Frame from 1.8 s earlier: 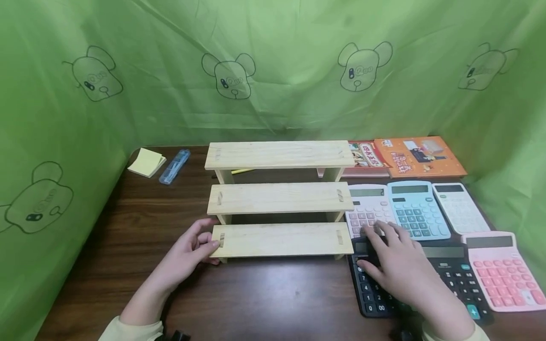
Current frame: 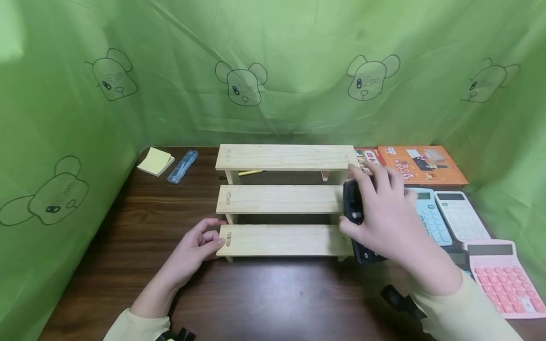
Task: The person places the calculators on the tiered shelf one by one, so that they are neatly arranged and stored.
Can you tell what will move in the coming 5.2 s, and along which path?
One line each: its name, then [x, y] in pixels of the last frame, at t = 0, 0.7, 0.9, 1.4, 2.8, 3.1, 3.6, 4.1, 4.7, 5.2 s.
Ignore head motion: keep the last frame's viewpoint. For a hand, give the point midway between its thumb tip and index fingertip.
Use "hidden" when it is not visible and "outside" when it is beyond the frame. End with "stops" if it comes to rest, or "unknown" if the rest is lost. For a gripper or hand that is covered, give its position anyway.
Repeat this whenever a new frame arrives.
black calculator: [375, 220] [345, 175] [342, 172] [333, 164] [319, 152] [310, 150] [299, 150] [291, 149] [285, 148] [271, 146]
right hand: [345, 190] [316, 150] [312, 147] [303, 140] [313, 168] [314, 169] [304, 170] [303, 174] [295, 171] [280, 169]

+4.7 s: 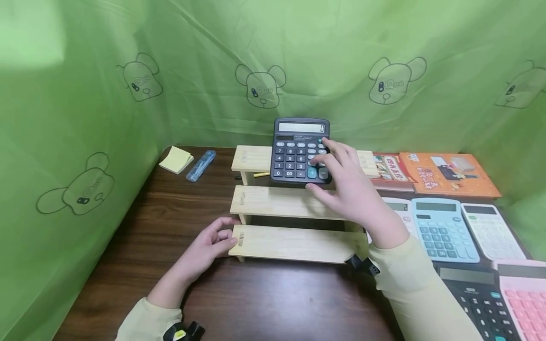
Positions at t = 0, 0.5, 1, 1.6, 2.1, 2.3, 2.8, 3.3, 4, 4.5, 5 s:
black calculator: [300, 152] [286, 150] [277, 149] stops
right hand: [309, 176] [294, 173] [284, 170] [281, 170] [291, 170] [305, 177] [345, 182] [382, 179] [399, 210] [395, 207] [374, 211]

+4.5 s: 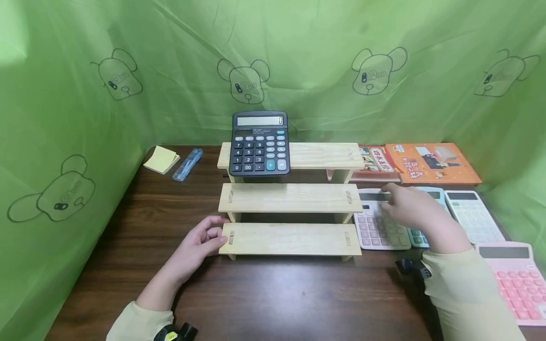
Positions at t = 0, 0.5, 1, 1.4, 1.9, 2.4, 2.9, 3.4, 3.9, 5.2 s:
white calculator with pink keys: [381, 219] [380, 215] [377, 210] [380, 208] [383, 197] [399, 179] [394, 164] [364, 157] [355, 155] [327, 149]
right hand: [381, 198] [362, 203] [354, 206] [359, 204] [364, 192] [383, 166] [379, 156] [344, 154] [333, 162] [325, 169]

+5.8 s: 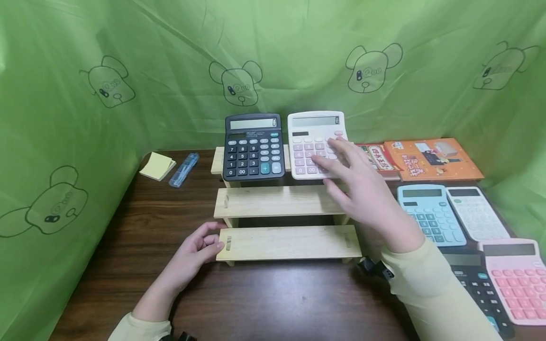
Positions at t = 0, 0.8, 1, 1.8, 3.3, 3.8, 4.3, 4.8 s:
light blue calculator: [431, 215] [431, 215] [431, 215] [431, 215] [431, 215] [431, 217] [425, 214] [418, 214]
right hand: [319, 169] [315, 168] [315, 168] [313, 168] [413, 178] [412, 199] [404, 202] [393, 205]

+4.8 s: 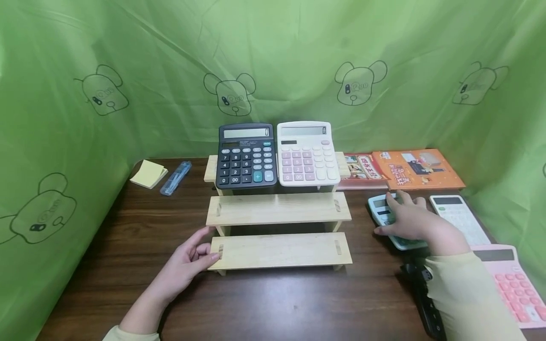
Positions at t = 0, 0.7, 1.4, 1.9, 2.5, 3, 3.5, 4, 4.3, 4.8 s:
light blue calculator: [404, 220] [398, 220] [392, 207] [377, 218] [362, 225] [356, 225] [342, 223] [325, 222] [316, 223] [301, 218]
right hand: [381, 212] [373, 216] [368, 200] [353, 217] [339, 226] [330, 229] [319, 227] [311, 241] [316, 240] [314, 237]

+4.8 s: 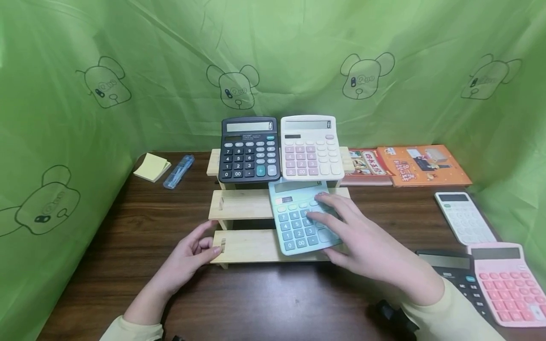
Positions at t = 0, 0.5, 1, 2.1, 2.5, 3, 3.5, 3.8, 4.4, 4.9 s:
light blue calculator: [304, 214] [297, 210] [290, 208] [263, 201] [257, 200] [252, 198] stops
right hand: [317, 233] [307, 232] [297, 228] [270, 223] [266, 221] [260, 220] [258, 219] [259, 218] [262, 219] [300, 229]

